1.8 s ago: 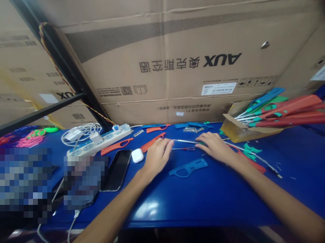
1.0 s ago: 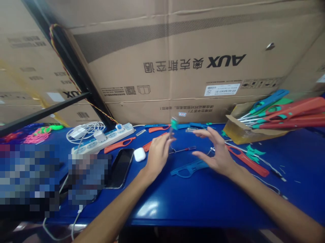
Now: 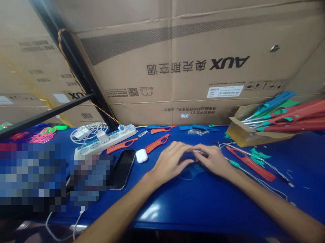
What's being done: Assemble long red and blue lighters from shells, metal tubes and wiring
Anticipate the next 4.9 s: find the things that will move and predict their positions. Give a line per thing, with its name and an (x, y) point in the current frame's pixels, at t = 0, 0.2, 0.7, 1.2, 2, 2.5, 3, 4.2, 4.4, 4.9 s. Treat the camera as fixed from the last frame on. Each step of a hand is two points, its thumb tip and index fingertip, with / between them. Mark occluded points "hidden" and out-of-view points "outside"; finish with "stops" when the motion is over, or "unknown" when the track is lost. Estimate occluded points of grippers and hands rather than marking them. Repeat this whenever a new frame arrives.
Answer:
metal tube with green tip and wires: (174, 147) (174, 147) (175, 148) (172, 148) (168, 151) (169, 155) (173, 160) stops
blue lighter shell half: (190, 172) (190, 172) (190, 164) (193, 156) (189, 157) (190, 158) (195, 161) stops
left hand: (193, 163)/(193, 153) (187, 157)/(187, 151) (181, 150)/(181, 147) (181, 152)/(181, 147) (176, 153)/(176, 151) (178, 156)/(178, 155) (184, 161)/(184, 160) (182, 160)/(182, 161) stops
right hand: (193, 152)/(190, 153) (192, 161)/(186, 150) (198, 166)/(196, 159) (197, 151)/(194, 147) (198, 155)/(195, 156) (198, 159)/(196, 160) (205, 161)/(205, 164) (201, 159)/(204, 163) (200, 159)/(204, 163) (199, 159)/(209, 162)

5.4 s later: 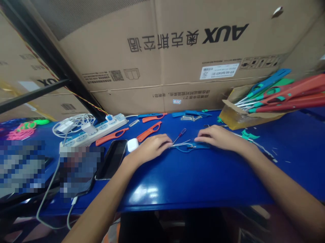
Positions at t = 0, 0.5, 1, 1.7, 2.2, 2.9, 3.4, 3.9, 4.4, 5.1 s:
metal tube with green tip and wires: (165, 146) (165, 147) (166, 149) (165, 155) (164, 156) (164, 156) (166, 155) (164, 157) (163, 157) (164, 154)
blue lighter shell half: (190, 146) (189, 147) (190, 150) (193, 155) (193, 156) (193, 156) (193, 156) (191, 157) (189, 157) (193, 155)
green plastic trigger: hidden hidden hidden hidden hidden (196, 120) (182, 152) (179, 158) (178, 156) (184, 153)
left hand: (173, 144)/(173, 146) (175, 146)/(174, 147) (177, 150)/(175, 149) (174, 155)/(172, 155) (173, 143)/(169, 148) (175, 141)/(175, 137) (180, 148)/(180, 148) (183, 172)/(173, 159) (180, 160)/(175, 158) (180, 153)/(179, 153)
right hand: (194, 139)/(200, 143) (194, 147)/(200, 145) (196, 151)/(203, 147) (204, 120)/(202, 121) (221, 121)/(217, 120) (201, 126)/(195, 124) (188, 146)/(182, 140) (190, 154)/(188, 152) (183, 155)/(182, 157) (192, 152)/(197, 149)

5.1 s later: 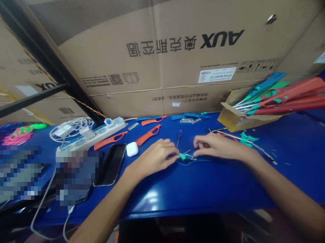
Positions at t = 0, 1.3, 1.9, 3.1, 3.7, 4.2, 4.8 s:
left hand: (180, 157)/(179, 157) (182, 156)/(177, 156) (183, 156)/(178, 155) (184, 155)/(181, 155) (163, 140)/(163, 132) (133, 155)/(126, 146) (169, 134)/(168, 134)
right hand: (192, 156)/(197, 152) (193, 161)/(204, 156) (193, 161)/(203, 157) (194, 162)/(204, 157) (192, 159)/(184, 150) (192, 152)/(186, 144) (192, 162)/(183, 148)

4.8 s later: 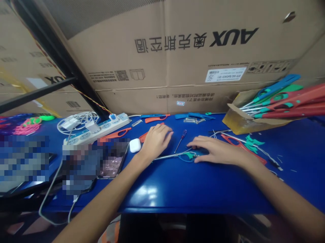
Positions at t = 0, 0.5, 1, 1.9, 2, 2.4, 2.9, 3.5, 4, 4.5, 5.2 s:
left hand: (172, 133)/(172, 133) (182, 144)/(180, 143) (185, 151)/(182, 151) (184, 156)/(183, 154) (184, 156)/(183, 154) (184, 156)/(183, 153) (184, 156)/(181, 153) (183, 156)/(180, 153) (183, 155)/(179, 153) (183, 154)/(180, 153) (182, 148)/(180, 146)
right hand: (194, 162)/(186, 147) (191, 160)/(185, 148) (191, 153)/(185, 151) (191, 149)/(187, 151) (191, 148)/(187, 150) (191, 148)/(190, 150) (190, 147)/(190, 150) (190, 147)/(190, 150) (190, 150)/(190, 151) (196, 140)/(194, 138) (201, 126)/(197, 123)

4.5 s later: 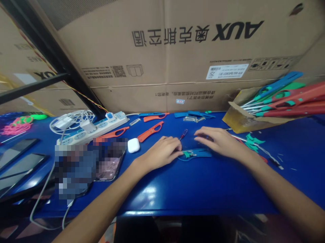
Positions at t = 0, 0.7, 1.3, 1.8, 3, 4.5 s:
metal tube with green tip and wires: (165, 155) (172, 155) stops
small clear fuel tank: (190, 119) (190, 119) (193, 128) (180, 130) (180, 130) (184, 135)
left hand: (184, 154)/(180, 152) (183, 147)/(180, 145) (183, 144)/(183, 138) (175, 134)/(179, 129) (175, 134)/(178, 128) (182, 134)/(184, 138)
right hand: (197, 139)/(195, 137) (202, 124)/(197, 121) (197, 130)/(193, 128) (193, 127)/(191, 121) (192, 128)/(191, 119) (193, 129)/(195, 130)

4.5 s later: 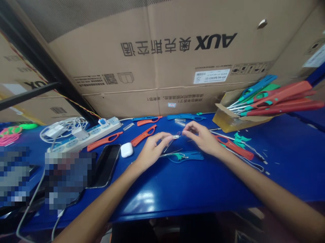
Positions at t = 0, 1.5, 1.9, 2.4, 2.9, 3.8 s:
metal tube with green tip and wires: (162, 155) (162, 155) (162, 155) (162, 155) (162, 155) (155, 160)
small clear fuel tank: (174, 137) (174, 138) (174, 139) (173, 138) (174, 134) (191, 159)
left hand: (172, 137)/(174, 140) (173, 140)/(176, 136) (174, 140)/(177, 137) (173, 140)/(175, 136) (172, 136)/(175, 134) (179, 151)/(179, 152)
right hand: (183, 131)/(185, 132) (181, 138)/(181, 140) (181, 139)/(182, 141) (181, 140)/(180, 141) (182, 138)/(177, 127) (190, 168)/(191, 164)

